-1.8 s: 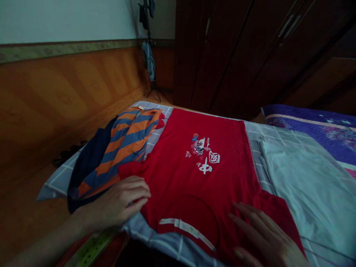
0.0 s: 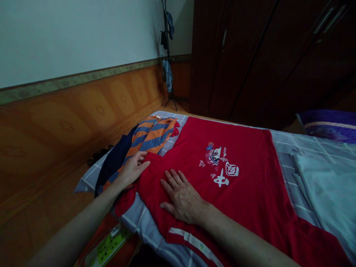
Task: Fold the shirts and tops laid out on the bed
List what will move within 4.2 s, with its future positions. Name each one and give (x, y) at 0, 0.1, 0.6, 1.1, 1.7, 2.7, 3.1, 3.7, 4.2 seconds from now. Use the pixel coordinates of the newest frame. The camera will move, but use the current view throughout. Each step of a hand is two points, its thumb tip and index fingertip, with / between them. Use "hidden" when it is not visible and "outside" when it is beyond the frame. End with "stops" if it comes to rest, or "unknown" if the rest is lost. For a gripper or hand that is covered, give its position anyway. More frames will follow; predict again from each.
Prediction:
left hand: (149, 160)/(147, 154) (149, 165)/(146, 156) (140, 168)/(143, 167) (167, 183)/(173, 174) (169, 155)/(173, 156) (171, 157)/(169, 160) (172, 156)/(173, 154) (179, 153)/(180, 146) (186, 143)/(185, 135)

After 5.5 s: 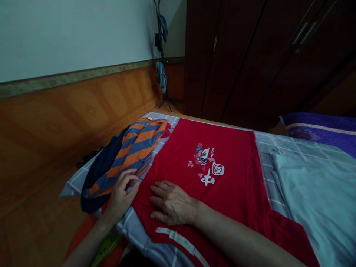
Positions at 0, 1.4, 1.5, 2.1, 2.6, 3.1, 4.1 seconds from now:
red T-shirt with white print: (204, 175) (221, 156) (221, 156) (205, 166) (203, 165) (210, 161) (207, 163)
left hand: (138, 181)/(140, 181) (191, 195)/(200, 185) (200, 207)/(214, 199) (254, 255)/(266, 259) (248, 259)/outside (266, 216)/(277, 226) (247, 206)/(273, 218)
right hand: (149, 218)/(153, 203) (207, 167)/(202, 170) (260, 171)/(249, 170) outside outside outside/(250, 250) outside

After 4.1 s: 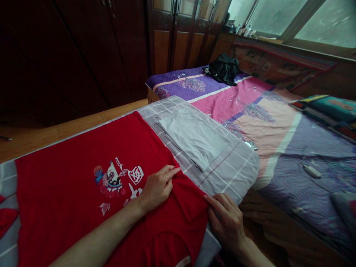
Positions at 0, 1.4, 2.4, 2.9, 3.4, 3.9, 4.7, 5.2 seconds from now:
red T-shirt with white print: (116, 194) (116, 195) (116, 202) stops
left hand: (170, 180)/(182, 170) (177, 181)/(189, 168) (181, 187)/(181, 166) (183, 188)/(180, 165) (183, 188)/(180, 166) (136, 220)/(138, 188) outside outside
right hand: (212, 205)/(203, 198) (203, 206)/(195, 196) (179, 217)/(180, 184) (183, 213)/(183, 187) (184, 212)/(182, 188) (197, 217)/(187, 196) (209, 204)/(187, 210) (182, 182)/(181, 190)

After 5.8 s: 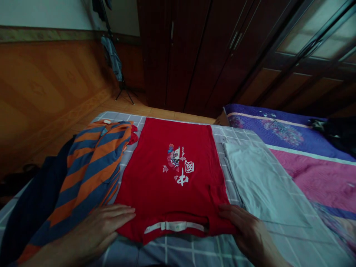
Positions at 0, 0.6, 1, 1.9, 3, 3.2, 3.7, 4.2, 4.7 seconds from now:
red T-shirt with white print: (176, 171) (177, 176) (178, 180) (176, 162) stops

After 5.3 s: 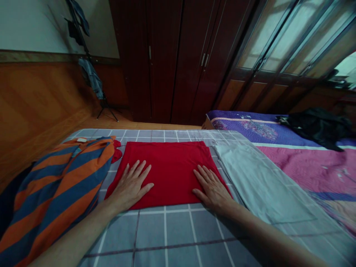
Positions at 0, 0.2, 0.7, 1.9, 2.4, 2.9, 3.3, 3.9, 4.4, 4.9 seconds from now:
left hand: (153, 184)/(151, 167) (154, 185)/(152, 166) (155, 187)/(152, 167) (175, 180)/(169, 156) (151, 154)/(151, 143) (147, 152)/(147, 143) (152, 155)/(154, 146) (151, 158)/(148, 146) (160, 186)/(155, 165) (159, 189)/(156, 167)
right hand: (192, 190)/(192, 171) (194, 190)/(197, 171) (183, 159)/(188, 149) (164, 166)/(163, 154) unknown

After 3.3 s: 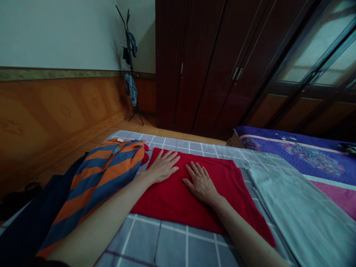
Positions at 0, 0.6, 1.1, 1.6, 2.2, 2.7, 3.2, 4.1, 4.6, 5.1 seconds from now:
left hand: (176, 166)/(178, 156) (176, 168)/(173, 155) (182, 202)/(178, 176) (182, 204)/(179, 179) (179, 202)/(179, 179) unknown

